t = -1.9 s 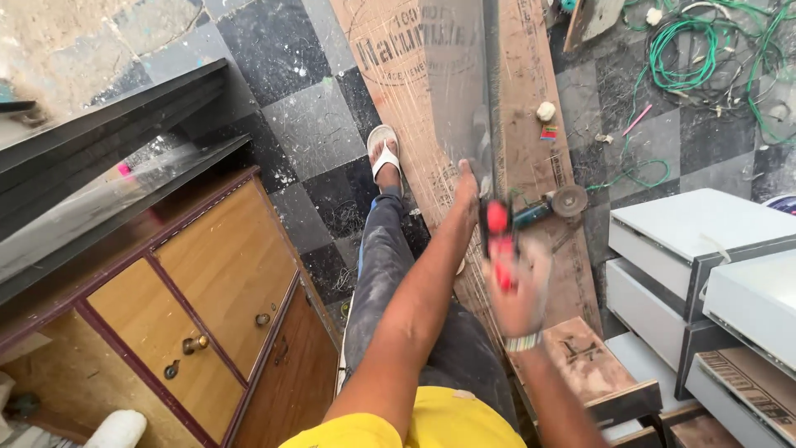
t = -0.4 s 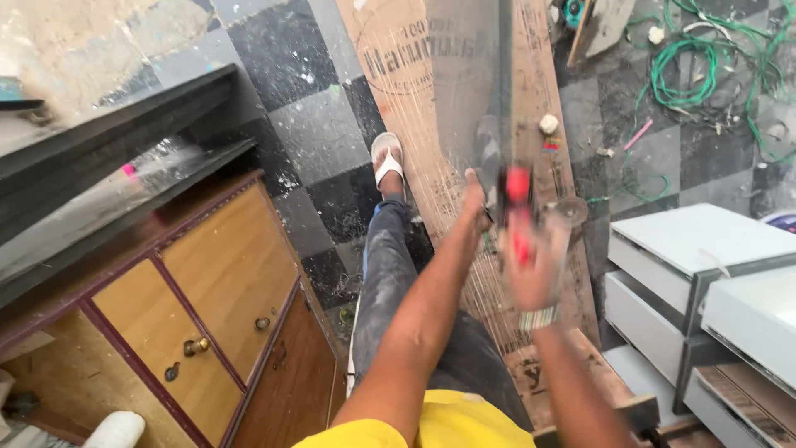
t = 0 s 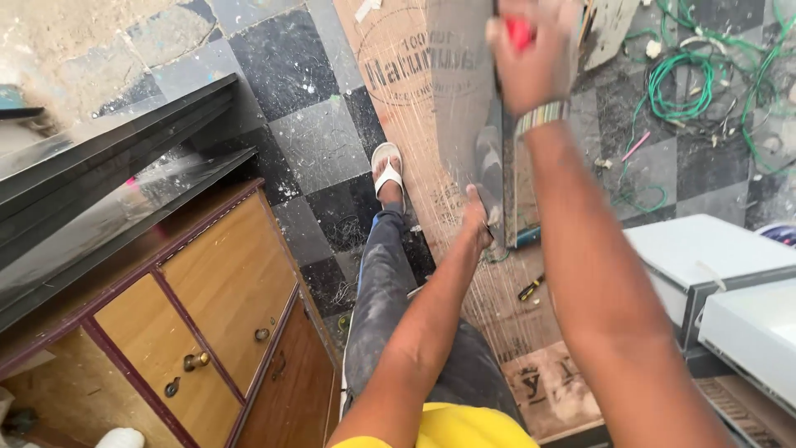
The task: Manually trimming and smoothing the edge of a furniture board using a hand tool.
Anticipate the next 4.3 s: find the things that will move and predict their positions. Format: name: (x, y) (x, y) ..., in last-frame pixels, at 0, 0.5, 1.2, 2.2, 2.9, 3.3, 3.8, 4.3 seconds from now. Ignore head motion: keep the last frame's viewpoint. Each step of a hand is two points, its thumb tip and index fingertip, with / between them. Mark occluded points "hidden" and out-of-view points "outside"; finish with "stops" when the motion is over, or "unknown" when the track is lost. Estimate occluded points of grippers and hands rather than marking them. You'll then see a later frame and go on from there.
red and black hand plane: (517, 25) (517, 249) (512, 234) (532, 23) (500, 33) (502, 247) (501, 186) (503, 42)
left hand: (471, 185)/(493, 187) (469, 181)/(491, 183) (470, 176)/(495, 184) (472, 184)/(495, 188) (465, 180)/(486, 179) (464, 182)/(488, 182) (466, 177)/(490, 176) (457, 180)/(478, 181)
right hand: (495, 25)/(514, 11) (498, 280)/(512, 265) (494, 258)/(509, 242) (505, 17)/(532, 17) (481, 33)/(500, 15) (485, 280)/(497, 261) (489, 222)/(501, 198) (485, 37)/(504, 26)

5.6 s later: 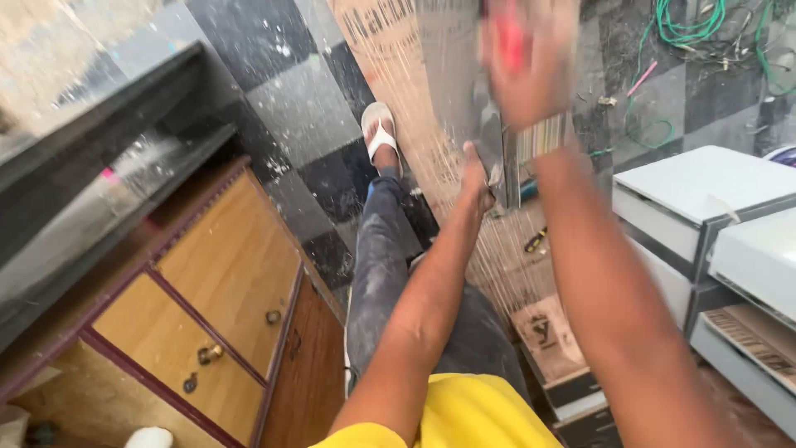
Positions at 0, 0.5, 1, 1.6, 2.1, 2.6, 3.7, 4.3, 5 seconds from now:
red and black hand plane: (507, 22) (510, 215) (506, 155) (528, 9) (529, 41) (546, 203) (546, 107) outside outside
glossy grey laminated board: (470, 82) (471, 84) (466, 68) (476, 76) (480, 86) (489, 69) (484, 75) stops
left hand: (469, 151)/(493, 153) (465, 158)/(490, 161) (468, 142)/(496, 140) (474, 154)/(499, 154) (477, 151)/(497, 144) (479, 149)/(505, 148) (484, 150)/(511, 148) (482, 150)/(504, 150) (479, 147)/(500, 148)
right hand: (492, 39)/(514, 29) (496, 252)/(505, 232) (497, 190)/(524, 171) (511, 31)/(522, 5) (506, 57)/(518, 33) (528, 236)/(542, 214) (530, 149)/(546, 119) outside outside

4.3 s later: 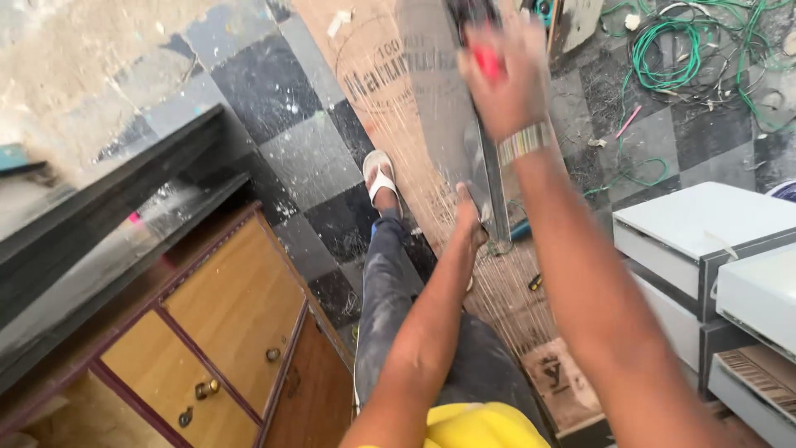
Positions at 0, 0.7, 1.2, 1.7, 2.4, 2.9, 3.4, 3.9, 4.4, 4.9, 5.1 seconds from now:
red and black hand plane: (480, 35) (478, 38) (488, 93) (496, 258) (493, 261) (476, 120) (472, 66) (487, 204) (487, 260) (475, 120) (491, 263)
glossy grey laminated board: (458, 109) (457, 114) (455, 121) (453, 119) (451, 119) (449, 122) (449, 129) (452, 133) (451, 130) (452, 130) (457, 127)
right hand: (463, 56)/(478, 32) (459, 55)/(471, 40) (480, 130)/(493, 109) (487, 281)/(497, 263) (482, 286)/(490, 266) (462, 153)/(471, 123) (450, 66)/(470, 51) (474, 234)/(487, 213) (477, 292)/(483, 274) (467, 154)/(493, 134) (478, 277)/(486, 256)

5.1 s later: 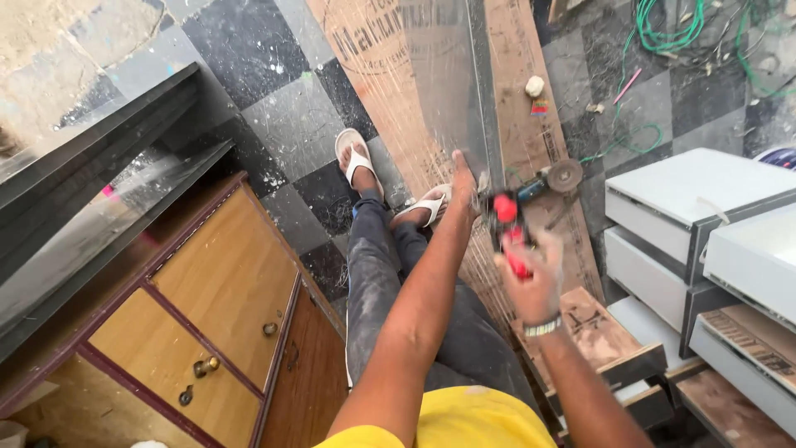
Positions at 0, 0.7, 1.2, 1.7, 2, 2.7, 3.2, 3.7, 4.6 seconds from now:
red and black hand plane: (510, 230) (510, 239) (491, 149) outside (492, 223) (500, 214) (498, 199) (506, 96) (508, 201)
glossy grey laminated board: (463, 85) (460, 76) (450, 70) (452, 73) (445, 75) (460, 77) (455, 73) (458, 77) (461, 77)
left hand: (454, 151)/(478, 152) (453, 146)/(480, 152) (448, 144)/(475, 146) (446, 138)/(473, 136) (444, 149)/(472, 151) (455, 144)/(485, 151) (455, 146)/(490, 148) (460, 143)/(490, 134) (458, 143)/(488, 142)
right hand: (496, 245)/(505, 223) (497, 263)/(506, 241) (483, 184)/(492, 156) outside (479, 248)/(487, 225) (489, 240)/(496, 222) (485, 226)/(493, 206) (492, 137)/(501, 113) (495, 238)/(506, 215)

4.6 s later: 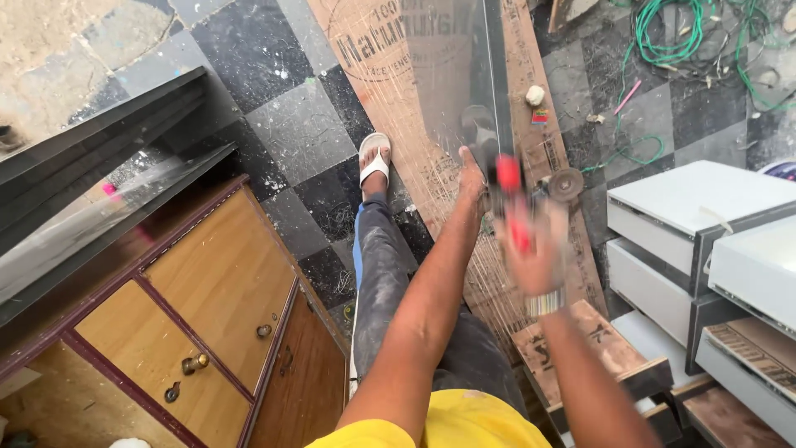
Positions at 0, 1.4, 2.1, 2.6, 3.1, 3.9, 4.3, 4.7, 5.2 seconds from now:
red and black hand plane: (512, 199) (500, 119) (555, 179) (561, 170) (518, 192) (507, 117) (494, 143) (481, 115) (461, 75)
glossy grey laminated board: (468, 82) (457, 85) (452, 55) (481, 88) (458, 81) (458, 83) (451, 86) (451, 69) (435, 23)
left hand: (463, 147)/(493, 147) (456, 151)/(487, 147) (477, 164)/(453, 146) (504, 198)/(481, 167) (455, 162)/(464, 179) (461, 150)/(491, 149) (453, 154)/(487, 152) (455, 146)/(483, 147) (444, 149)/(478, 151)
right hand: (499, 236)/(510, 212) (485, 150)/(500, 129) (545, 200)/(556, 186) (546, 196)/(559, 176) (509, 227)/(519, 204) (496, 163)/(506, 146) (481, 178)/(491, 161) unknown

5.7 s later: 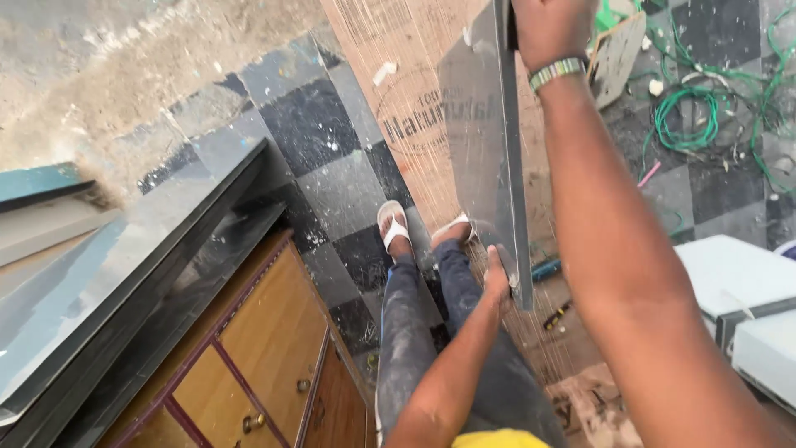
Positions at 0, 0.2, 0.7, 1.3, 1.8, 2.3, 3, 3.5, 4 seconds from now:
red and black hand plane: (511, 20) (583, 110) (590, 308) (589, 309) (571, 305) (543, 276) (551, 136) (541, 132) outside
glossy grey laminated board: (490, 152) (490, 151) (517, 183) (527, 227) (507, 208) (497, 206) (499, 179) (500, 162) (494, 158)
left hand: (490, 247)/(512, 250) (493, 240)/(491, 237) (545, 276)/(515, 238) (546, 312)/(525, 272) (491, 274)/(495, 268) (492, 258)/(519, 262) (503, 258)/(527, 267) (507, 250)/(533, 254) (498, 248)/(523, 254)
right hand: outside (567, 136)/(579, 120) (584, 319)/(588, 307) (581, 327)/(590, 312) (558, 329)/(570, 313) (530, 306)/(542, 292) (535, 168)/(548, 152) (531, 165)/(556, 146) outside

